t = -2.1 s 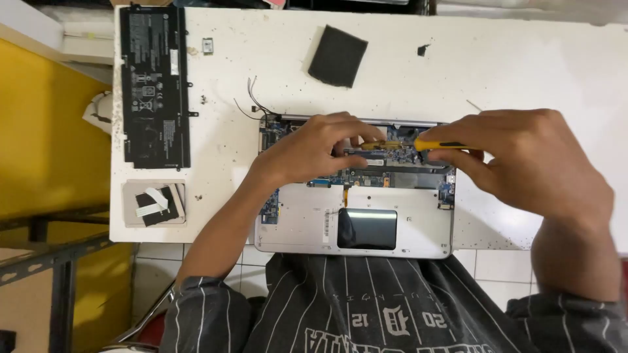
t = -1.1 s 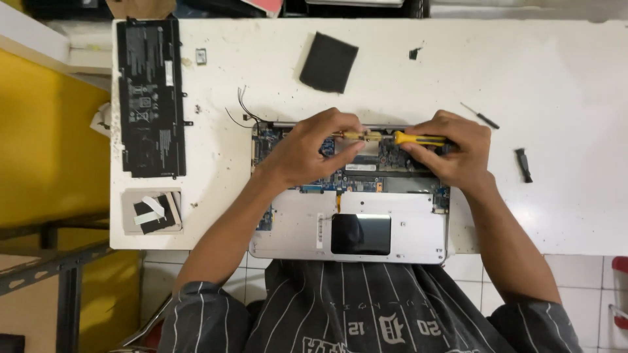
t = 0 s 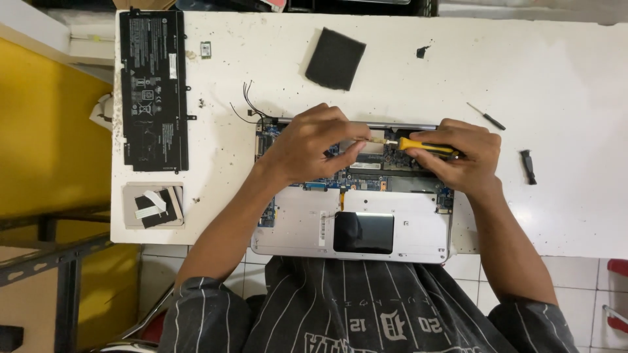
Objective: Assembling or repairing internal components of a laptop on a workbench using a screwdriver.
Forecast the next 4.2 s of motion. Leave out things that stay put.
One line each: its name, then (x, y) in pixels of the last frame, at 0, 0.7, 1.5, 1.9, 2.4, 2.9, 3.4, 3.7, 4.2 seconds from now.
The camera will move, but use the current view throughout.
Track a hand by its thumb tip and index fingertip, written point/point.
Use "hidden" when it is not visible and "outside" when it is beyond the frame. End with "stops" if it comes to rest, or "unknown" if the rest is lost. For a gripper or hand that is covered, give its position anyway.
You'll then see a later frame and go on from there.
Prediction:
yellow and black screwdriver: (408, 144) (402, 135) (429, 137) (431, 138) (435, 139) (431, 140) (446, 123) (445, 134) (448, 153)
left hand: (361, 146)/(373, 136) (357, 128)/(364, 124) (346, 121)/(349, 124) (351, 127)/(340, 112) (353, 135)/(336, 110) (352, 135)/(336, 112) (355, 138)/(337, 131) (365, 149)/(348, 147) (341, 157)/(342, 148)
right hand: (407, 147)/(410, 137) (400, 141)/(404, 130) (429, 144)/(436, 131) (430, 143)/(438, 130) (435, 142)/(442, 132) (431, 143)/(439, 133) (489, 116)/(516, 107) (458, 126)/(513, 109) (456, 138)/(530, 125)

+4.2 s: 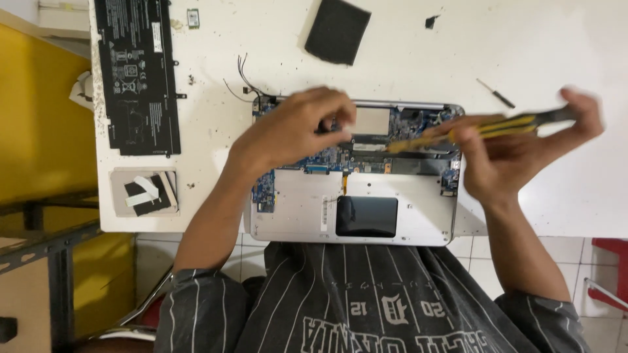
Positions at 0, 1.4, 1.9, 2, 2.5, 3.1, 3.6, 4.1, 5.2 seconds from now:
yellow and black screwdriver: (465, 133) (364, 158) (358, 156) (357, 156) hidden hidden hidden hidden hidden
left hand: (346, 139)/(347, 130) (348, 155)/(345, 154) (344, 150)/(343, 156) (339, 145)/(325, 158) (332, 150)/(326, 160) (337, 152)/(332, 160) (334, 150)/(333, 159) (328, 149)/(329, 161) (338, 153)/(333, 160)
right hand: (472, 117)/(561, 101) (357, 175)/(388, 159) (395, 158)/(381, 180) (356, 167)/(349, 143) (386, 154)/(393, 183) (371, 150)/(380, 163) (397, 160)/(371, 161) (406, 173)/(351, 158) (384, 163)/(393, 174)

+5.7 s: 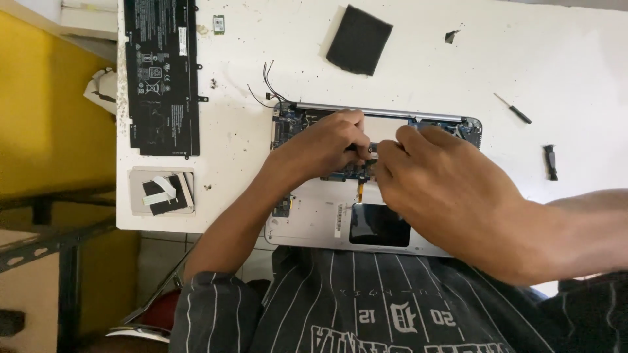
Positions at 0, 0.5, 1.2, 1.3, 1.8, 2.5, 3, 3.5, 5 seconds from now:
left hand: (360, 159)/(357, 166) (360, 161)/(358, 166) (361, 159)/(357, 165) (356, 157)/(348, 162) (359, 159)/(352, 166) (364, 165)/(361, 170) (393, 147)/(402, 109) (398, 121)/(406, 103) (398, 126)/(407, 110)
right hand: (414, 161)/(416, 183) (426, 165)/(421, 183) (422, 172)/(411, 172) (454, 189)/(379, 155) (410, 174)/(397, 175) (442, 179)/(423, 180) (443, 131)/(451, 111) (443, 126)/(451, 115) (466, 129)/(464, 139)

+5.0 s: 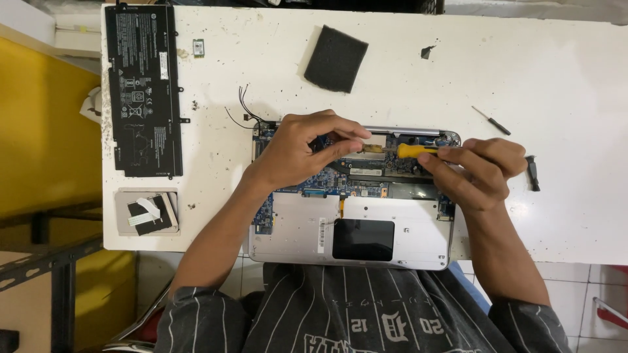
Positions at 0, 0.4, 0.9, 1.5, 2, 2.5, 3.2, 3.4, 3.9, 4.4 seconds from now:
yellow and black screwdriver: (407, 151) (406, 148) (406, 152) (404, 150) (400, 140) (401, 136) (423, 129) (427, 128) (427, 128) (416, 124)
left hand: (359, 150)/(366, 135) (357, 143)/(369, 139) (353, 143)/(371, 138) (352, 144)/(363, 137) (351, 143)/(354, 134) (349, 130)/(352, 128) (338, 114)/(347, 112) (337, 112)/(344, 115) (336, 114)/(343, 113) (332, 110)/(334, 105)
right hand: (426, 150)/(425, 160) (412, 151)/(423, 142) (414, 172)/(423, 138) (417, 163)/(420, 139) (407, 150)/(417, 129) (408, 143)/(418, 126) (438, 138)/(446, 120) (439, 139)/(448, 120) (439, 137)/(450, 120) (429, 129)/(438, 117)

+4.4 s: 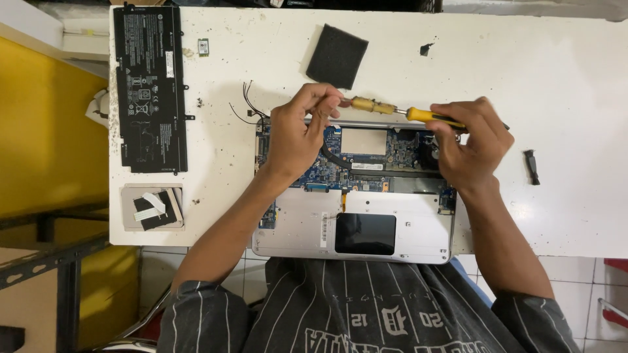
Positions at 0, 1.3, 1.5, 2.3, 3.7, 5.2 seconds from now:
yellow and black screwdriver: (417, 115) (452, 114) (421, 143) (386, 154) hidden hidden
left hand: (336, 102)/(337, 97) (346, 142)/(351, 122) (342, 154)/(343, 146) (345, 164)/(346, 160) (340, 177)/(341, 171) (339, 181)/(340, 162)
right hand: (430, 120)/(439, 109) (477, 97)/(530, 84) (428, 141)/(415, 126) (394, 156)/(428, 147) (384, 141)/(388, 161) (410, 170)/(370, 162)

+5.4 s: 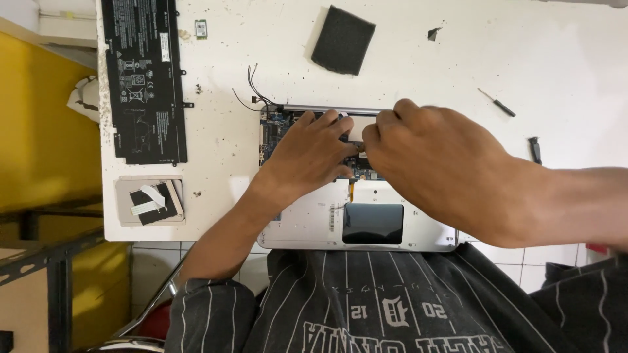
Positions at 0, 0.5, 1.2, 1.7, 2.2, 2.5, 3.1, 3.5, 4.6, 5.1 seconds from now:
left hand: (349, 174)/(344, 158) (333, 150)/(340, 151) (342, 151)/(336, 156) (343, 152)/(340, 154) (346, 154)/(341, 155) (343, 152)/(336, 151) (348, 152)/(342, 156) (348, 153)/(347, 154) (388, 121)/(395, 110) (388, 114)/(394, 110)
right hand: (412, 140)/(418, 161) (416, 141)/(396, 152) (407, 148)/(401, 189) (430, 162)/(363, 138) (418, 153)/(397, 155) (414, 147)/(377, 133) (409, 147)/(402, 153) (401, 147)/(390, 140) (435, 127)/(442, 114) (443, 116)/(443, 117)

